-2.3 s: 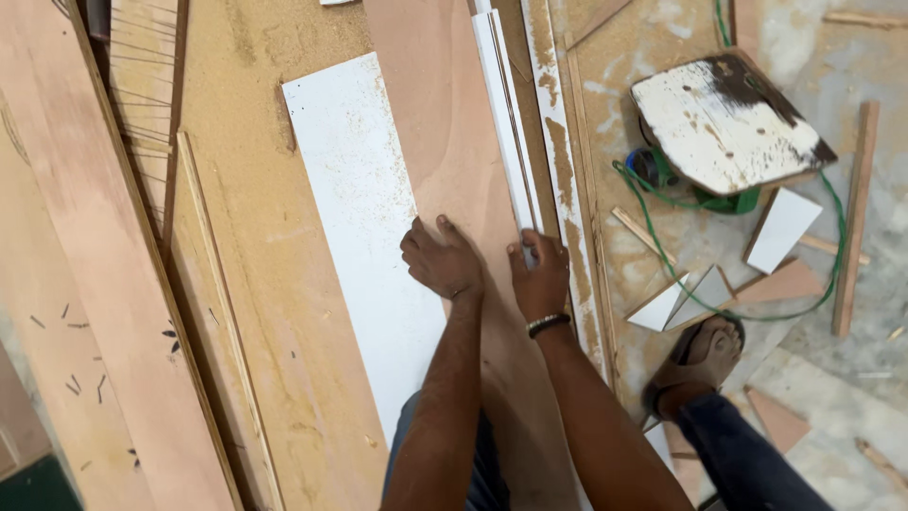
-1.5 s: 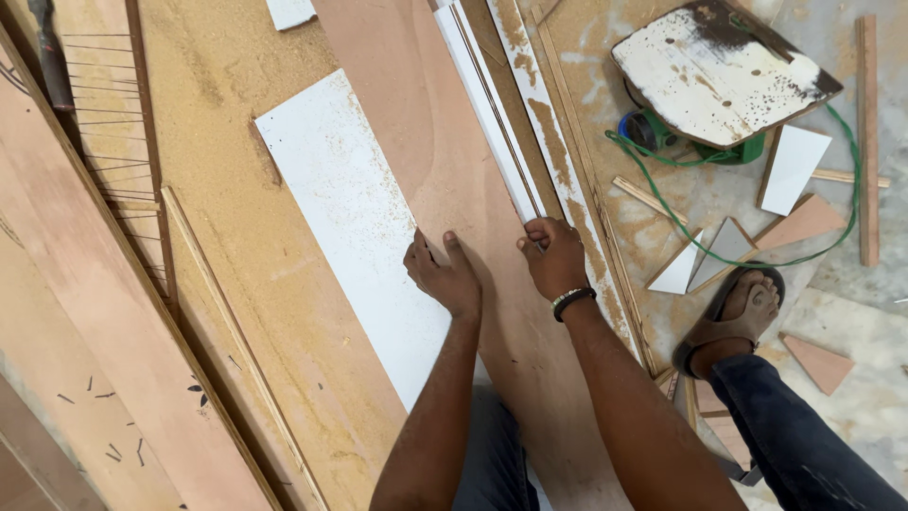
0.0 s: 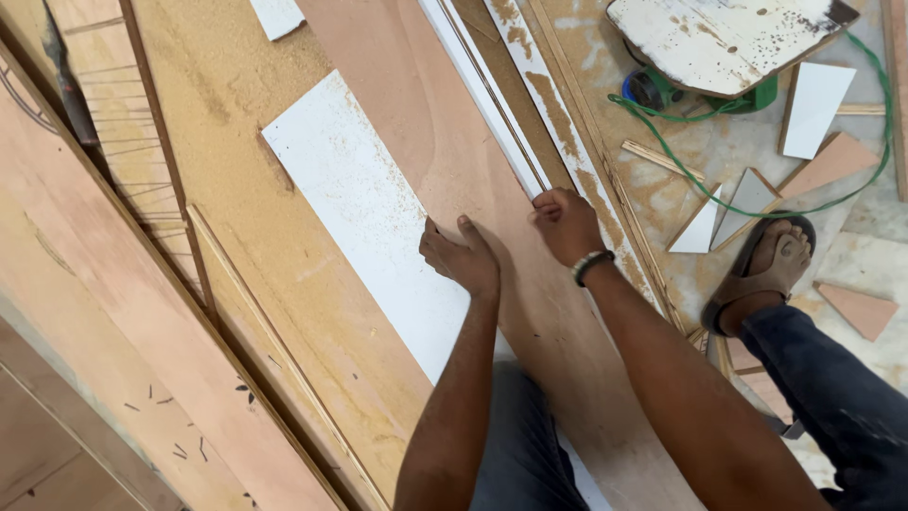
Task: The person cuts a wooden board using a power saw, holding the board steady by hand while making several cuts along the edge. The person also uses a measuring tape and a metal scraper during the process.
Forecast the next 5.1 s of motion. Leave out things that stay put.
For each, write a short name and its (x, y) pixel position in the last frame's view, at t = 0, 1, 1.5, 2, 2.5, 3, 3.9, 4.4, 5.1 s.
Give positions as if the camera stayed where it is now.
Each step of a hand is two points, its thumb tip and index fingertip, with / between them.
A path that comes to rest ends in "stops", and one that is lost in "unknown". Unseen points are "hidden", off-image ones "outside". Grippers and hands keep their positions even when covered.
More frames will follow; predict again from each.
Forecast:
green circular saw: (724, 50) (724, 29) (710, 170) (586, 220) (589, 191) (588, 161) (539, 87) (525, 62) (513, 16)
right hand: (546, 218)/(548, 208) (810, 29)/(758, 35) (891, 185)/(789, 203) (687, 277)/(652, 264) (712, 240)/(667, 223) (717, 209)/(659, 211) (624, 102)/(594, 104) (604, 65)/(572, 78) (577, 8)/(550, 28)

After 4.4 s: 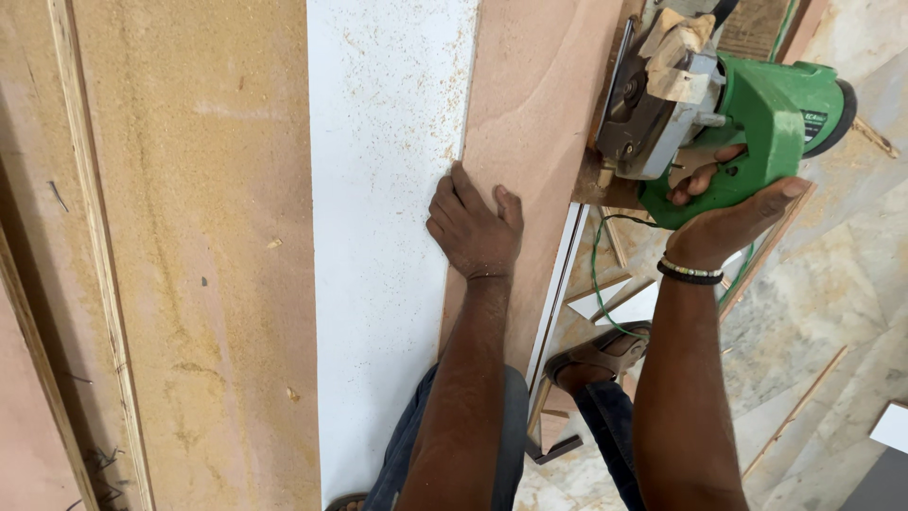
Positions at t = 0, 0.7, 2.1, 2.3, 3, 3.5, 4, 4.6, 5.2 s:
green circular saw: (717, 111) (740, 57) (804, 5) (762, 113) (709, 186) stops
long plywood plank: (525, 199) (525, 199) (525, 199) (525, 199) (525, 199) (525, 199) (525, 199) outside outside
left hand: (496, 188)/(452, 164) (496, 189)/(452, 165) (497, 196)/(450, 173) (496, 192)/(450, 172) (490, 189)/(448, 172) (507, 450)/(465, 460) outside outside outside
right hand: (811, 191)/(730, 160) (846, 124)/(755, 99) outside/(895, 3) (860, 125)/(839, 124) (708, 285)/(688, 284) (656, 420)/(641, 404) outside/(561, 504) (487, 491)/(491, 478) (495, 502)/(501, 490)

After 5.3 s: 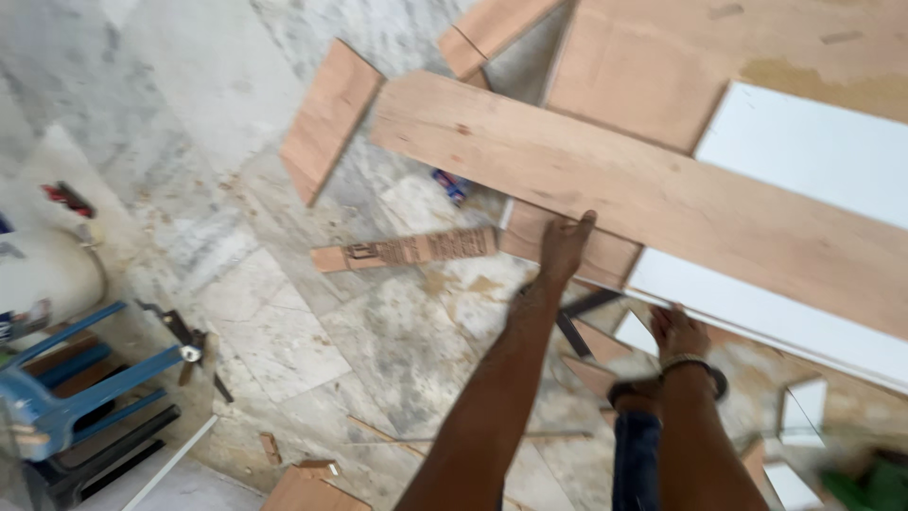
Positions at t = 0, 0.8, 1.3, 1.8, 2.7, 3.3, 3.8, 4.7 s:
long plywood plank: (660, 196) (705, 217) stops
dark metal try square (scraper): (579, 308) (579, 308) (579, 308) (583, 307) (664, 399) (667, 380) (661, 368) (645, 383)
left hand: (595, 217)/(572, 227) (656, 342)/(657, 293) (664, 353)/(630, 317) (598, 321)/(578, 294) (661, 365)/(668, 378) (660, 339)/(675, 355) (652, 330)/(668, 346) (656, 346)/(654, 358)
right hand: (679, 299)/(672, 298) (767, 371)/(801, 346) (771, 403)/(790, 387) (639, 372)/(646, 362) (693, 482)/(684, 406) (687, 461)/(673, 384) (683, 440)/(669, 368) (648, 463)/(645, 409)

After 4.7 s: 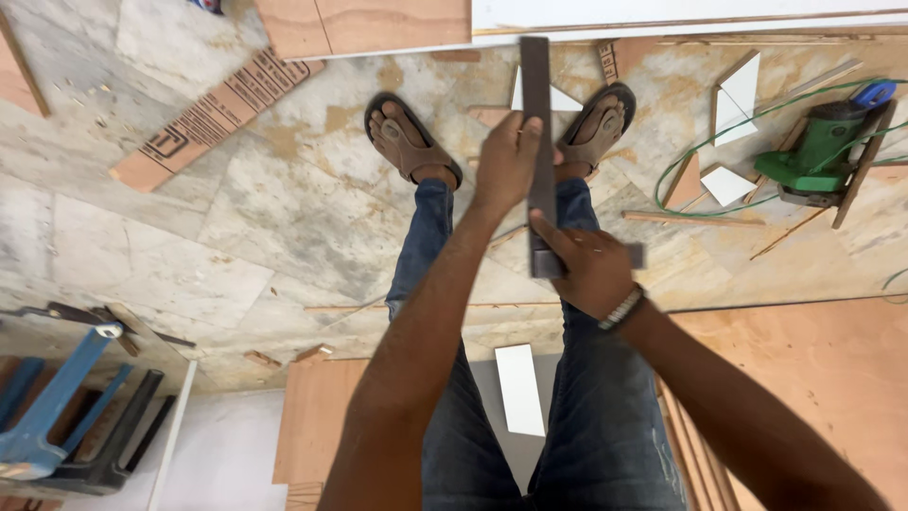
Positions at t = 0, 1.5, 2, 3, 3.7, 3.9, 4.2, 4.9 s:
dark metal try square (scraper): (541, 170) (573, 146) (608, 193) (648, 191) (649, 188) (667, 189) (737, 191) outside
thin wood sliver: hidden (521, 27) (575, 25) (527, 13) (551, 6) (592, 1) hidden hidden
left hand: (537, 118)/(542, 134) (572, 106)/(551, 120) (548, 46)/(540, 38) (494, 51)/(463, 26) (489, 12)/(496, 0) (518, 16)/outside unknown
right hand: (558, 264)/(537, 210) (575, 222)/(564, 185) (606, 263)/(607, 213) (645, 244)/(660, 210) (647, 237)/(661, 201) (664, 240)/(679, 209) (723, 240)/(748, 211) (820, 227)/(880, 194)

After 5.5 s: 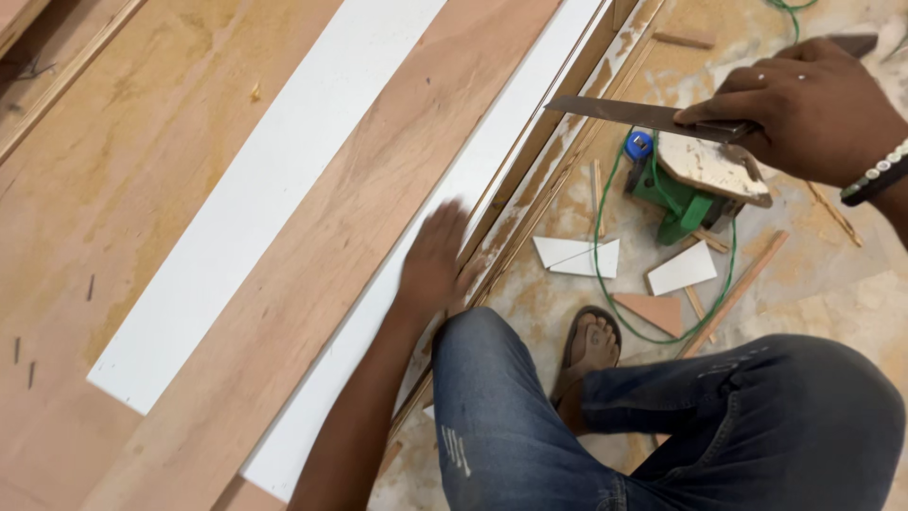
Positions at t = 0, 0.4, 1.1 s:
dark metal try square (scraper): (660, 119) (648, 101) (661, 90)
left hand: (479, 261)/(459, 212) (512, 175)/(512, 131) (515, 176)/(513, 134)
right hand: (728, 127)/(698, 116) (737, 92)/(680, 90) (727, 71)/(679, 78)

